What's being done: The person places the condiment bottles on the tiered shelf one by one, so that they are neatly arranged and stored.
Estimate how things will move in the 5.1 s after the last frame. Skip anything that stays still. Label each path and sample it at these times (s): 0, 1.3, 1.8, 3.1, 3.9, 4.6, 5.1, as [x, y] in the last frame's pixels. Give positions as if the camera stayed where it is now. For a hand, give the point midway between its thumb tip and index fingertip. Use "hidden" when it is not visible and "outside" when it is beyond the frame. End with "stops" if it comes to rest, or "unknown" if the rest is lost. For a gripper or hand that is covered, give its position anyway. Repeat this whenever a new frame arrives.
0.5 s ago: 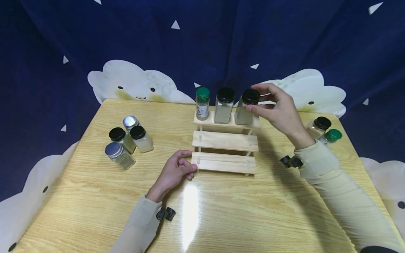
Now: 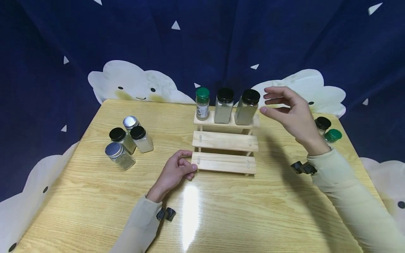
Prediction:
small green-capped spice bottle: [330, 137] [330, 137] [330, 137] [327, 140] [332, 141] [330, 136] [308, 135]
right hand: [264, 98] [333, 108] [347, 117] [332, 133] [341, 131] [338, 126] [315, 124]

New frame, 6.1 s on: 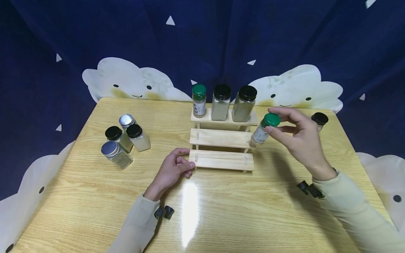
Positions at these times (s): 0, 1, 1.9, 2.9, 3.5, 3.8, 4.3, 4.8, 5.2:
small green-capped spice bottle: [265, 129] [249, 130] stops
right hand: [270, 119] [252, 120] [252, 122] [256, 121] [299, 117] [317, 113] [326, 114] [327, 115] [324, 116]

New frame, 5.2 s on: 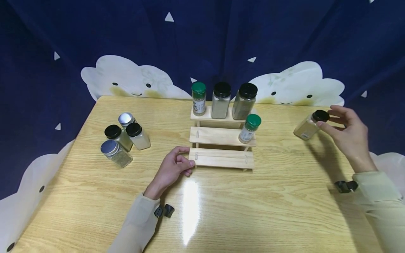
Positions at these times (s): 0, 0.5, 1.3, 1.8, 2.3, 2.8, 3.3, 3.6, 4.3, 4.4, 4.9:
large black-capped jar of tan spice: [311, 125] [311, 125] [310, 125] [310, 128] [311, 132] [318, 127] [319, 125] [319, 123] [299, 125] [294, 125] [262, 118]
right hand: [325, 114] [323, 115] [320, 117] [321, 120] [321, 124] [329, 118] [331, 113] [332, 108] [317, 105] [313, 104] [283, 98]

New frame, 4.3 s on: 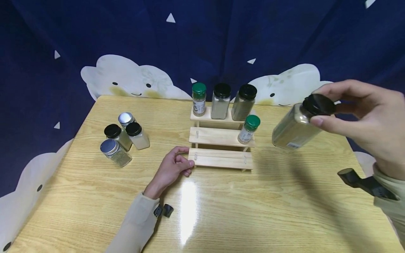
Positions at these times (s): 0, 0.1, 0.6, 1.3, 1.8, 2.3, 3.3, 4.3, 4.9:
large black-capped jar of tan spice: [301, 122] [297, 122] [269, 113] [238, 112] [231, 118] [228, 123] [226, 127] stops
right hand: [315, 107] [312, 106] [283, 99] [244, 99] [234, 108] [230, 115] [228, 119] [227, 116] [226, 116]

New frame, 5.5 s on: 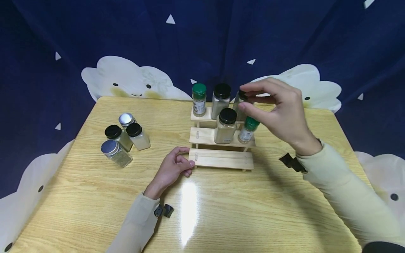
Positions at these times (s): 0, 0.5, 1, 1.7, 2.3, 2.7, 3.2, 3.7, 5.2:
left hand: [194, 157] [194, 157] [193, 157] [194, 156] [194, 157] [194, 157] [185, 160] [160, 158] [115, 150]
right hand: [244, 99] [285, 107] [274, 136] [254, 153] [248, 156] stops

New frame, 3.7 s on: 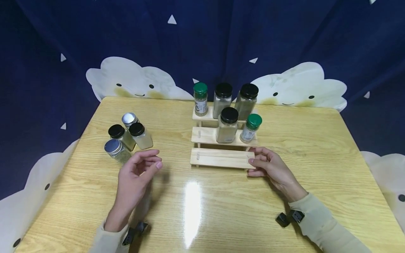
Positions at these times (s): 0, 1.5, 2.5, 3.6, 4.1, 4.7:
silver-capped glass spice jar: [118, 151] [119, 153] [119, 155] [132, 150] [156, 138] [182, 127]
left hand: [161, 158] [118, 149] [121, 155] [134, 150] [158, 138] [183, 126]

